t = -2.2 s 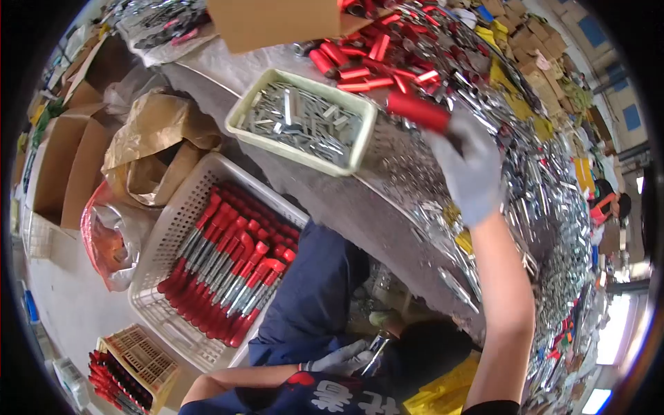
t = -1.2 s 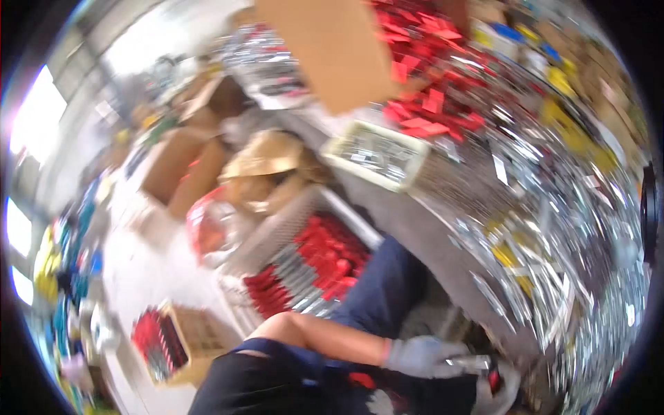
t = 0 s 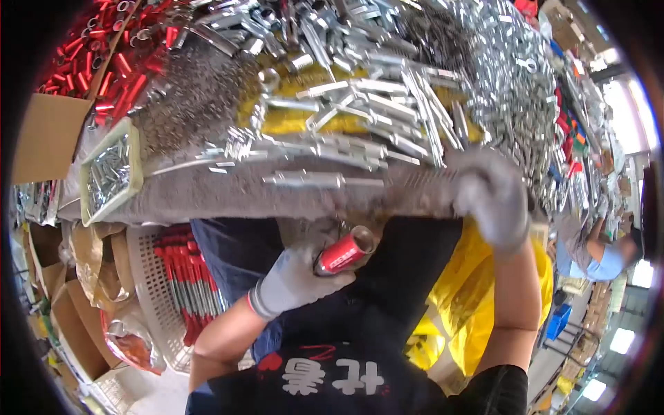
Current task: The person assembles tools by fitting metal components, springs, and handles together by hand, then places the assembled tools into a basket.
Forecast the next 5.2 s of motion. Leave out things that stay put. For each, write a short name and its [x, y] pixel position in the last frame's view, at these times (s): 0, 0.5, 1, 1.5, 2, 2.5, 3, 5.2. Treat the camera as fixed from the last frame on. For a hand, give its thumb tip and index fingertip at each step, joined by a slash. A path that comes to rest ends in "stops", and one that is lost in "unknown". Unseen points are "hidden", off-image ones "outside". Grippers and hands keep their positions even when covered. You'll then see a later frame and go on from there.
red metal sleeve: [343, 253] [402, 325] [358, 309] [372, 314] [327, 347] [306, 365] [319, 333] [412, 275]
chrome barrel tube: hidden hidden hidden hidden [299, 345] [282, 358] [286, 332] [298, 224]
dark coil spring: [423, 185] [418, 331] [351, 305] [395, 314] hidden hidden hidden hidden
red pistol-grip handle: hidden [523, 308] [519, 309] [516, 310] [380, 358] [371, 344] [368, 355] [495, 314]
left hand: [349, 279]/[337, 250] [398, 328]/[407, 316] [370, 313]/[368, 297] [369, 321]/[372, 307] [316, 363]/[305, 345] [298, 385]/[293, 367] [281, 329]/[283, 316] [282, 286]/[266, 182]
right hand: [457, 174]/[448, 160] [469, 337]/[465, 323] [468, 279]/[468, 279] [508, 311]/[511, 300] [390, 344]/[371, 340] [359, 364]/[355, 368] [366, 339]/[360, 325] [425, 316]/[443, 272]

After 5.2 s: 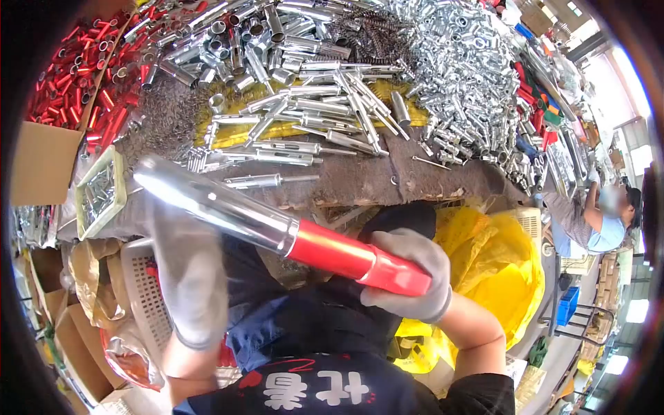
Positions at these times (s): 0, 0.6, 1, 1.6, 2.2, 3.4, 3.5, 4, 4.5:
red metal sleeve: [330, 250] [287, 256] hidden hidden hidden hidden hidden hidden hidden
chrome barrel tube: [216, 205] [277, 201] [319, 229] [342, 225] [270, 286] [282, 332] [282, 332] [263, 333] [271, 321]
red pistol-grip handle: [399, 274] [277, 277] [220, 286] [241, 270] [170, 312] [182, 334] [182, 336] [167, 346] [173, 332]
small steel nozzle tip: hidden hidden [401, 151] [367, 201] [308, 263] hidden hidden hidden [308, 309]
steel cap nut: hidden hidden hidden hidden [356, 229] [290, 333] [291, 332] [281, 327] [289, 316]
left hand: [181, 237]/[184, 172] [261, 198]/[301, 171] [324, 244]/[334, 206] [344, 247]/[345, 203] [278, 303]/[282, 261] [277, 345]/[281, 322] [277, 347]/[280, 328] [267, 349]/[269, 317] [272, 331]/[274, 297]
right hand: [357, 295]/[361, 243] [434, 106]/[426, 97] [417, 132]/[403, 126] [473, 86]/[471, 84] [378, 215]/[366, 198] [292, 331]/[282, 318] [295, 330]/[285, 320] [285, 328]/[282, 313] [290, 314]/[288, 298]

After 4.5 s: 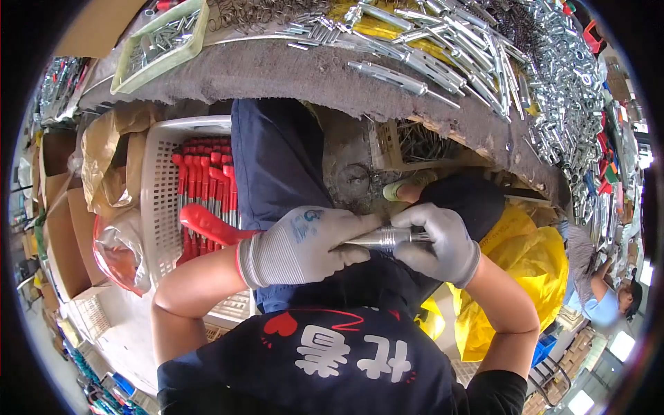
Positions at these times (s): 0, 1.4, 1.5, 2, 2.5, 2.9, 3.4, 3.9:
red pistol-grip handle: [211, 225] [400, 205] [397, 203] [317, 183] [222, 163] [159, 152] [177, 166] hidden
left hand: [358, 254]/[377, 211] [374, 171]/[384, 174] [373, 175]/[383, 179] [395, 194]/[390, 195] [393, 178]/[387, 163] [173, 171]/[170, 168] [187, 181]/[174, 175] [218, 178]/[209, 178]
right hand: [396, 236]/[401, 216] [390, 212]/[398, 199] [385, 206]/[393, 194] [372, 203]/[378, 193] [380, 193]/[378, 193] [407, 86]/[413, 61] [397, 80]/[411, 63] [387, 83]/[395, 63]

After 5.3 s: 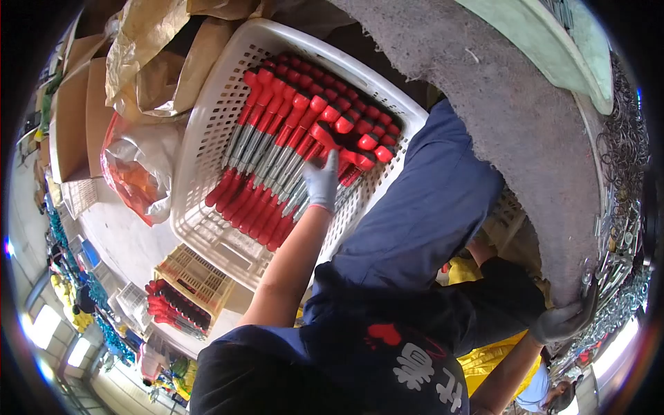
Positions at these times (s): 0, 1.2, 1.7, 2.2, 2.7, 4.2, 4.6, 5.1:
assembled red-handled tool: hidden hidden hidden hidden hidden [327, 208] [312, 200] [312, 200]
left hand: [334, 147]/[325, 150] [304, 125]/[299, 112] [299, 111]/[283, 89] [318, 115]/[282, 88] [316, 111]/[318, 112] [294, 227]/[300, 226] [295, 250]/[293, 248] [288, 244]/[288, 243]
right hand: [585, 304]/[596, 286] [586, 303]/[595, 285] [585, 303]/[595, 288] [585, 306]/[595, 286] [585, 306]/[593, 289] [584, 298]/[595, 285] [589, 292]/[598, 280] [591, 291]/[599, 280]

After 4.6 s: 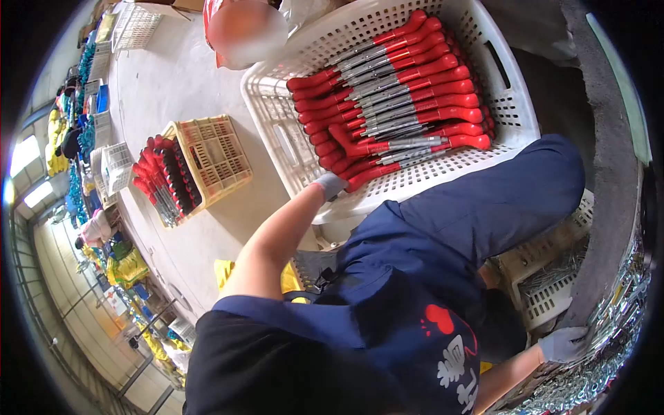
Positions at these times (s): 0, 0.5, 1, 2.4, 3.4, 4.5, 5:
left hand: [343, 179]/[340, 178] [342, 169]/[339, 169] [349, 189]/[349, 188] [357, 160]/[356, 148] [366, 189]/[374, 186] [388, 147]/[393, 121] [414, 125]/[402, 99]

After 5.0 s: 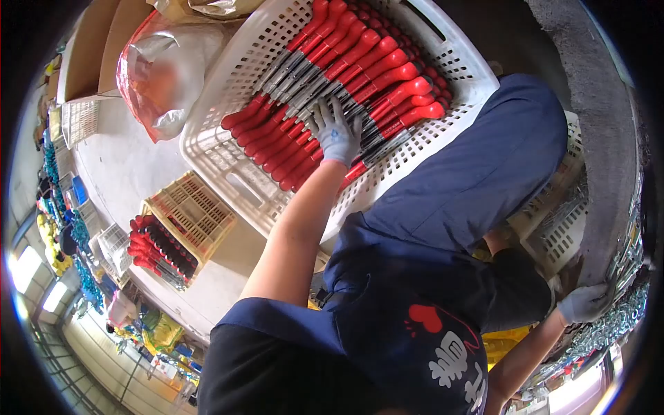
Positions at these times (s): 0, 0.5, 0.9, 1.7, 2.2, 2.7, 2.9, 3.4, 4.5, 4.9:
slotted steel plunger rod: hidden hidden hidden hidden [607, 287] [610, 313] [613, 316] [606, 332] [626, 253] [629, 251]
left hand: [359, 120]/[336, 99] [385, 112]/[355, 89] [383, 112]/[356, 87] [336, 196]/[330, 178] unknown
right hand: [608, 287]/[614, 276] [608, 290]/[614, 279] [606, 277]/[614, 279] [602, 286]/[612, 279] [597, 302]/[605, 300] [602, 323]/[605, 308] [604, 327]/[608, 314] [593, 346]/[601, 330] unknown

